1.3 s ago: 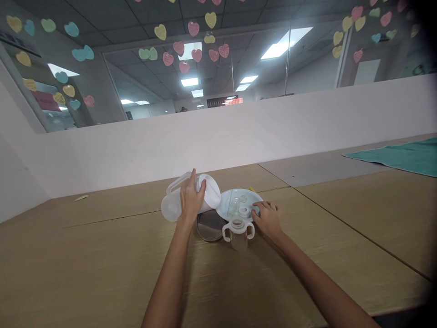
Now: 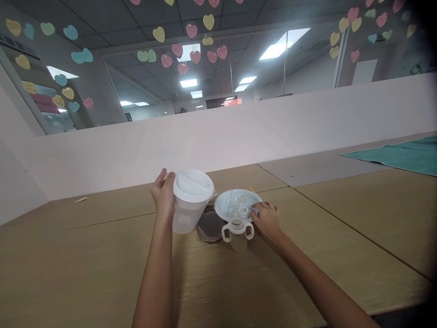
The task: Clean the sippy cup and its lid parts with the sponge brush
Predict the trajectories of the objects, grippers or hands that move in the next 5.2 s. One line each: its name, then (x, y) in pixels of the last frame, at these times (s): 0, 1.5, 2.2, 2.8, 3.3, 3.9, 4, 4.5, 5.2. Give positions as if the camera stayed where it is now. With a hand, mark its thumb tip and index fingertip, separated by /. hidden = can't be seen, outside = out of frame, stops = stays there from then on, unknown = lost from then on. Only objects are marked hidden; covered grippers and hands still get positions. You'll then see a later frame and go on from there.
translucent pitcher with white lid: (190, 201) (197, 203) (199, 202) (191, 202) (180, 206) (173, 209) stops
yellow sponge brush with green handle: (255, 193) (255, 193) (255, 193) (255, 193) (255, 193) (255, 193) (255, 193) (255, 193) (264, 201)
left hand: (174, 173)/(165, 169) (212, 179)/(204, 165) (196, 174)/(188, 166) (173, 176)/(168, 171) (156, 182)/(155, 179) (149, 184)/(142, 185) (148, 184)/(139, 186) (227, 193)/(229, 189) (240, 207)/(240, 209)
right hand: (254, 210)/(252, 208) (254, 210)/(252, 208) (254, 210)/(252, 209) (254, 210)/(252, 209) (254, 210)/(252, 209) (253, 210)/(252, 209) (253, 210)/(252, 209) (267, 206)/(266, 200) (266, 213)/(262, 211)

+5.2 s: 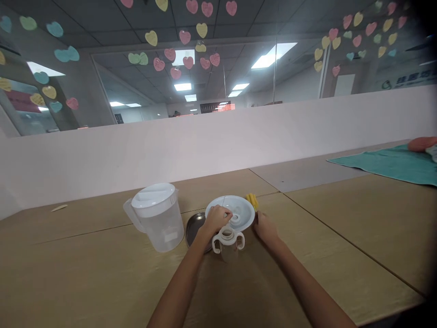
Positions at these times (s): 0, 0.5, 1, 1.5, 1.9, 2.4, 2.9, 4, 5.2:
yellow sponge brush with green handle: (255, 209) (254, 196) (235, 203) (239, 202) (239, 200) (246, 196) (250, 207) (239, 207) (246, 202)
clear spout with weighted straw: hidden (216, 201) (219, 190) (213, 193) (198, 222) (198, 229) (199, 236) stops
clear dome cap: hidden hidden (226, 214) (226, 214) (226, 214) (226, 214) (226, 215) (213, 202) hidden
left hand: (232, 215)/(232, 218) (219, 198)/(218, 193) (211, 190)/(214, 186) (213, 197)/(217, 196) (199, 217)/(201, 220) (215, 210)/(215, 213) (229, 215)/(225, 209) (215, 193)/(216, 198) unknown
right hand: (258, 221)/(254, 219) (258, 211)/(254, 209) (247, 219)/(241, 218) (249, 219)/(243, 219) (249, 217)/(244, 215) (254, 211)/(251, 202) (259, 210)/(255, 208) (255, 213)/(247, 209) (259, 207)/(253, 204)

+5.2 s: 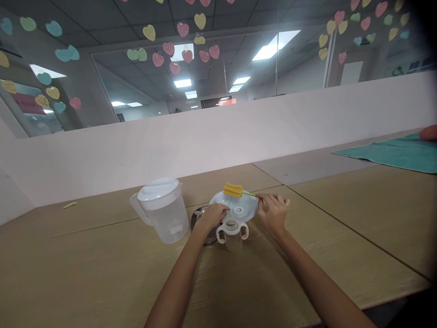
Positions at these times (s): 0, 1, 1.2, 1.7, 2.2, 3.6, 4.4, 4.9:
yellow sponge brush with green handle: (249, 194) (249, 200) (250, 200) (255, 198) (256, 202) stops
clear silicone nipple: hidden (222, 199) (212, 200) (205, 232) (205, 232) (205, 232) (205, 232) hidden
white lid ring: (238, 210) (238, 210) (238, 210) (238, 210) (238, 210) (224, 203) (206, 218) (206, 230)

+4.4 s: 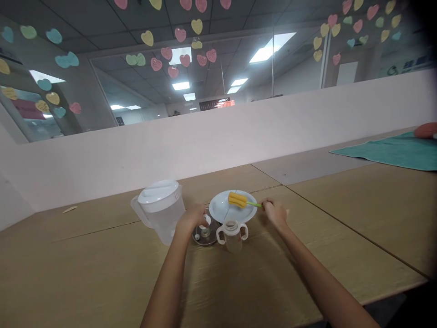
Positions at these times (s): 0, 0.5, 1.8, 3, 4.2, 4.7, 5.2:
yellow sponge brush with green handle: (253, 204) (254, 203) (244, 199) (262, 191) (257, 206) (256, 204) (252, 197)
clear sippy cup with two handles: (232, 237) (232, 237) (207, 200) (206, 201) (242, 234) stops
white lid ring: (207, 220) (206, 231) stops
left hand: (206, 227)/(207, 219) (218, 214)/(212, 216) (216, 202)/(220, 190) (211, 201)/(219, 195) (255, 241)/(253, 216) (241, 212)/(239, 208) (233, 211)/(234, 210)
right hand: (267, 204)/(259, 205) (266, 203)/(259, 204) (264, 204)/(256, 198) (276, 196)/(272, 194) (264, 215)/(263, 213) (265, 214)/(263, 213) (265, 209)/(264, 210)

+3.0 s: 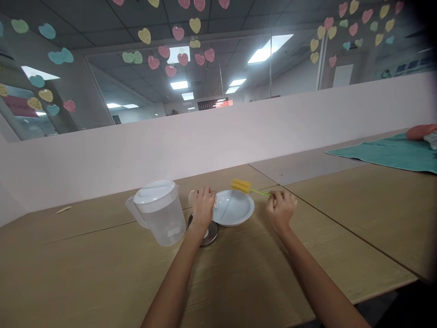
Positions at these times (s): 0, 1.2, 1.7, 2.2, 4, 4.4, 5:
yellow sponge brush with green handle: (257, 191) (253, 206) (252, 205) (246, 197) stops
clear sippy cup with two handles: (203, 201) (238, 235) stops
clear spout with weighted straw: hidden (197, 221) (197, 221) (197, 221) hidden (197, 212) (221, 199)
thin wire straw brush: hidden hidden hidden hidden (257, 203) (257, 203) (260, 190)
left hand: (207, 201)/(216, 195) (250, 242)/(249, 216) (238, 212)/(235, 208) (230, 211)/(231, 210) unknown
right hand: (272, 196)/(269, 194) (261, 215)/(259, 213) (261, 214)/(259, 214) (262, 209)/(261, 210) (248, 201)/(246, 202) (252, 199)/(249, 203) (254, 192)/(247, 195)

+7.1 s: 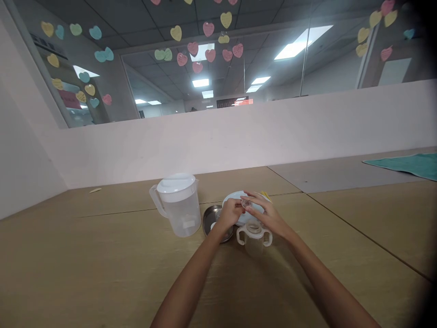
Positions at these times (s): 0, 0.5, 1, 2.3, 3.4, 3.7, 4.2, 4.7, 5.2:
clear spout with weighted straw: (246, 203) (253, 211) (256, 211) (251, 207) (249, 203) (249, 204) (255, 208) (244, 211) (244, 215)
thin wire straw brush: hidden hidden hidden hidden (264, 206) (265, 215) (266, 213) (265, 211) (264, 201)
left hand: (247, 207)/(250, 211) (254, 214)/(254, 220) (257, 215)/(256, 221) (256, 211)/(256, 213) (252, 205)/(255, 209) (251, 204)/(253, 211) (256, 205)/(254, 216) (245, 211)/(246, 216) (240, 213)/(245, 214)
right hand: (249, 206)/(241, 197) (265, 202)/(257, 216) (265, 197)/(264, 213) (256, 208)/(254, 194) (251, 201)/(247, 198) (252, 205)/(247, 203) (262, 213)/(255, 213) (270, 217)/(267, 218) (270, 200)/(269, 201)

